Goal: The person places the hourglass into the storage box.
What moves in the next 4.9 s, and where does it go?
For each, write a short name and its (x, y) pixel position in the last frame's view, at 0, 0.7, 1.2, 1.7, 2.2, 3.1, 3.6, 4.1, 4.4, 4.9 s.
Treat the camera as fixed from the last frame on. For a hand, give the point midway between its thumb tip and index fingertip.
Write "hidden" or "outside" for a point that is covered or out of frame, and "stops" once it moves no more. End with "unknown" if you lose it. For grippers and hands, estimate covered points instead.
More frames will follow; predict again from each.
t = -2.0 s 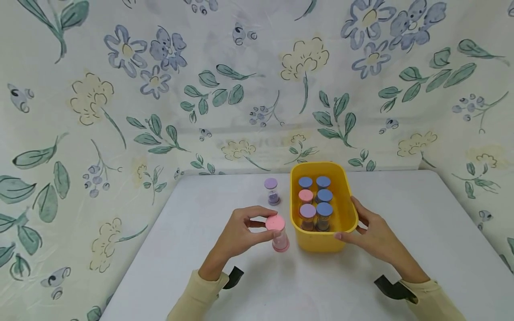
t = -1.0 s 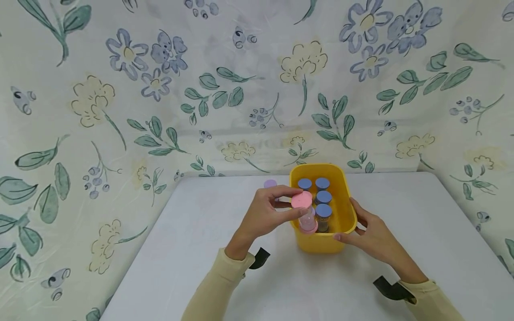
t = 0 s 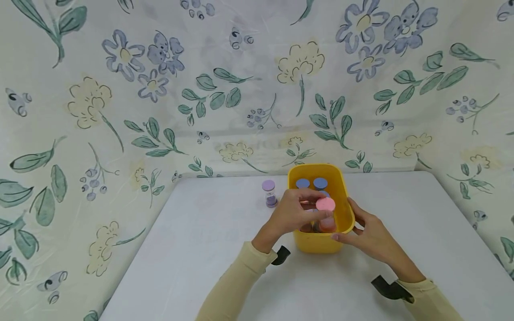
pink hourglass: (326, 214) (334, 222) (334, 225) (335, 227) (334, 228) (331, 228) stops
left hand: (314, 205) (323, 220) (325, 223) (325, 225) (323, 226) (325, 222) (306, 197) (265, 174) (255, 176) (253, 183)

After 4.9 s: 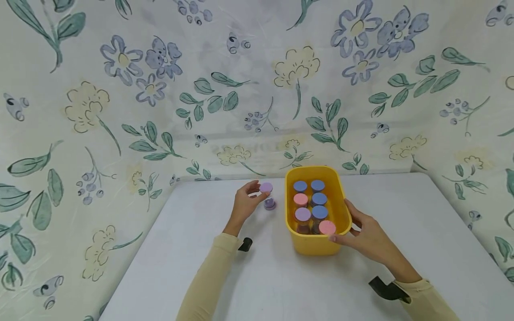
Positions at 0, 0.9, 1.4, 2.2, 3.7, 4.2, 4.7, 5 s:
purple hourglass: (268, 196) (268, 196) (265, 200) (265, 198) (267, 195) (272, 193) (287, 197) (298, 204)
left hand: (251, 186) (255, 188) (254, 190) (254, 187) (255, 183) (260, 182) (275, 186) (285, 194)

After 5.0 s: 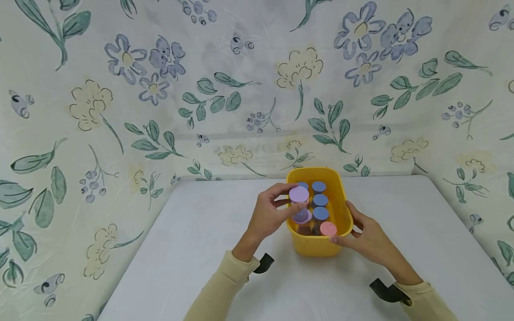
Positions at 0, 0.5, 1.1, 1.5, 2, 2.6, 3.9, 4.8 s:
purple hourglass: (300, 204) (307, 216) (309, 221) (310, 223) (311, 224) (312, 227) (311, 230) (308, 230)
left hand: (287, 195) (295, 207) (296, 218) (299, 221) (301, 224) (299, 227) stops

